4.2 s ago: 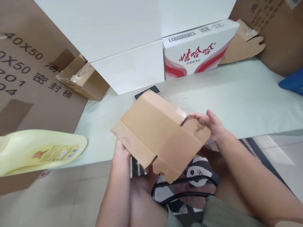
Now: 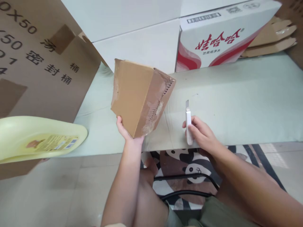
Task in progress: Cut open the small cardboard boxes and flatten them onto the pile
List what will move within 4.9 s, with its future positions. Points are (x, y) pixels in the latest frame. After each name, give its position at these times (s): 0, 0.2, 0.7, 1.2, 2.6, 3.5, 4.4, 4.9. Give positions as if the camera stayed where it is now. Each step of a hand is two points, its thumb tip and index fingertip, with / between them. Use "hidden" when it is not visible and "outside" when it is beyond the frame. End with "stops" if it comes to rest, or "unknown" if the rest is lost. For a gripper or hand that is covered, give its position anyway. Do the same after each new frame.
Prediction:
small brown cardboard box: hidden (144, 97) (138, 98) (132, 98) (131, 99) (114, 101) (167, 103) (159, 102)
white utility knife: (188, 123) (175, 123) (164, 133) (162, 130) (158, 135) (172, 130) (185, 114) (193, 105)
right hand: (187, 124)/(185, 127) (177, 133)/(173, 132) (166, 140)/(166, 141) (167, 137)/(170, 147) (160, 143)/(164, 149) (176, 137)/(177, 144) (181, 123)/(192, 107) (190, 117)/(187, 104)

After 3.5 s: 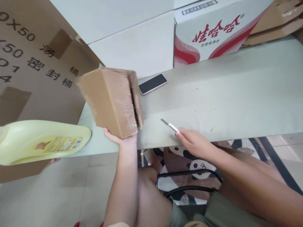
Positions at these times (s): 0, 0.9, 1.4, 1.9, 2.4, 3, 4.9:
small brown cardboard box: (113, 102) (163, 101) (157, 100) (151, 119) (152, 125) hidden (275, 11)
small brown cardboard box: hidden hidden hidden hidden hidden (68, 41) (79, 134)
white utility knife: (172, 127) (185, 111) (192, 101) (197, 105) (195, 103) stops
left hand: (104, 125)/(111, 111) (156, 121)/(137, 110) (142, 119)/(132, 111) (123, 114)/(129, 110) (128, 119)/(129, 113) (140, 113)/(145, 112) (87, 120)/(92, 114)
right hand: (176, 134)/(178, 141) (180, 120)/(191, 103) (189, 113)/(185, 100) (194, 112)/(194, 98) (193, 113)/(194, 101) unknown

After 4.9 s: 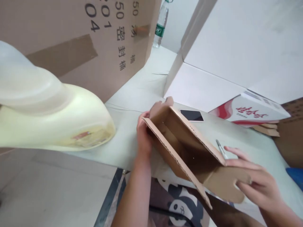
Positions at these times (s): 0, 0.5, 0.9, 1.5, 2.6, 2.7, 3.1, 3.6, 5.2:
small brown cardboard box: (192, 151) (282, 160) (297, 166) (271, 149) (222, 133) (222, 133) (227, 135) (224, 135) (252, 139)
white utility knife: (222, 150) (222, 150) (222, 150) hidden (243, 156) (243, 159) (241, 159) (241, 160) (257, 157)
left hand: (147, 120)/(152, 115) (220, 134)/(207, 128) (218, 135)/(218, 125) (206, 128)/(201, 123) (198, 129)/(192, 128) (198, 130)/(192, 128) (204, 133)/(197, 130) (202, 131)/(196, 128) (224, 141)/(210, 126)
right hand: (230, 173)/(225, 176) (251, 165)/(244, 158) (271, 180)/(259, 166) (260, 176)/(249, 151) (242, 161)/(235, 157) (246, 163)/(236, 158) (243, 166)/(234, 159) (245, 168)/(234, 159) (231, 165)/(228, 150)

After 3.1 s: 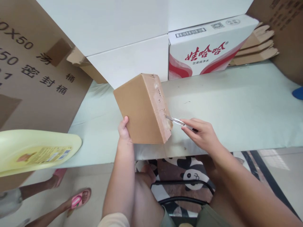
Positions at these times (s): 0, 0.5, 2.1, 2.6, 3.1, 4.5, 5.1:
small brown cardboard box: (142, 109) (143, 109) (151, 105) (146, 104) (157, 109) (161, 139) (162, 144)
left hand: (127, 116)/(135, 113) (127, 115)/(134, 112) (136, 117)/(133, 106) (140, 116)/(141, 112) (149, 130)/(145, 120) unknown
right hand: (183, 127)/(177, 123) (184, 128)/(178, 124) (176, 131)/(173, 117) (172, 132)/(175, 110) (180, 125)/(195, 102) (208, 110)/(202, 111) (204, 110)/(196, 112)

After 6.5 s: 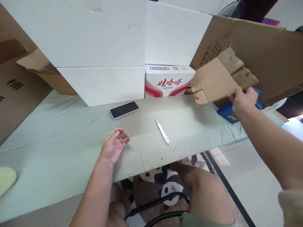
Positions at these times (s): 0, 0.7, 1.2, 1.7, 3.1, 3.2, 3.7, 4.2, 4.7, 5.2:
small brown cardboard box: (223, 79) (199, 83) stops
small brown cardboard box: (50, 74) (50, 74) (49, 81) (79, 156) (134, 126) (135, 126) (124, 119) (123, 122) (124, 121) (127, 124)
white utility knife: (162, 131) (162, 131) (162, 131) (162, 131) (162, 131) (162, 131) (161, 131) (154, 134) (153, 135) (152, 139)
left hand: (121, 130)/(121, 131) (84, 137)/(82, 136) (54, 141)/(61, 141) (18, 157)/(46, 142) (113, 142)/(118, 142) (115, 140)/(120, 140) (101, 136)/(110, 130) (104, 138)/(109, 134) (105, 138)/(110, 133) (107, 138)/(112, 134)
right hand: (232, 86)/(234, 87) (103, 121)/(101, 121) (54, 86)/(56, 86) (129, 142)/(136, 144) (156, 150)/(150, 133) (157, 147)/(150, 133) (164, 135)/(162, 135) (158, 138)/(153, 138) (158, 139)/(152, 139) (157, 141)/(151, 141)

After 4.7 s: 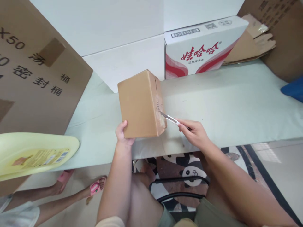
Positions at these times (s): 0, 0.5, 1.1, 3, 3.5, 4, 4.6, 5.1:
small brown cardboard box: (141, 105) (145, 107) (137, 102) (170, 103) (163, 127) (155, 132) (158, 114) outside
white utility knife: (173, 120) (172, 124) (187, 111) hidden hidden hidden hidden (180, 116)
left hand: (126, 120)/(130, 116) (127, 120)/(132, 117) (120, 115)/(133, 111) (134, 123)/(137, 121) unknown
right hand: (179, 124)/(172, 123) (177, 127)/(170, 125) (189, 118)/(184, 114) (187, 118)/(198, 106) (195, 117)/(192, 115) (207, 112)/(198, 112) (184, 130)/(181, 132) (277, 115)/(281, 122)

